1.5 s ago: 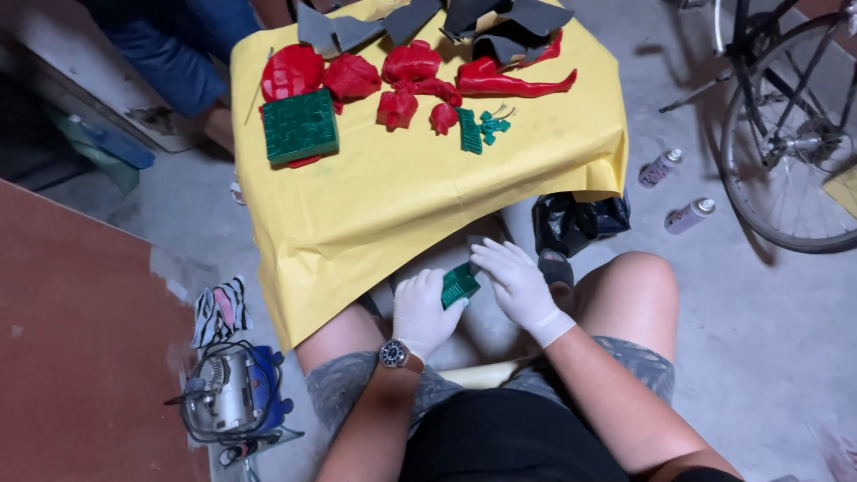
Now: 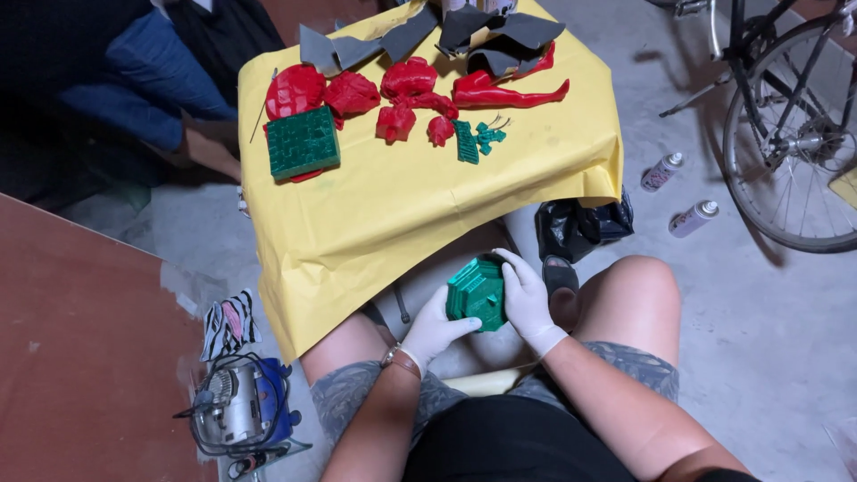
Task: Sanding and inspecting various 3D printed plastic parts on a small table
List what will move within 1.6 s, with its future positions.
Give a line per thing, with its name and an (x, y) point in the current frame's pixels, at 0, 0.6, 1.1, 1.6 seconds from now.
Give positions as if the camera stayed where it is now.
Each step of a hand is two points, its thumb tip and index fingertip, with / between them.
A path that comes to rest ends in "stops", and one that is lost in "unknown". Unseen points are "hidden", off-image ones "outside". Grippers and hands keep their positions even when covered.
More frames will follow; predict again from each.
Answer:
small dark sandpaper piece: (493, 258) (482, 281) (469, 266) (464, 272)
left hand: (479, 317)/(469, 289) (463, 294)/(463, 282) (463, 298)/(462, 287) (467, 301)/(467, 289)
right hand: (508, 266)/(495, 250) (479, 287)/(474, 271) (476, 289)/(469, 280) (477, 285)/(467, 276)

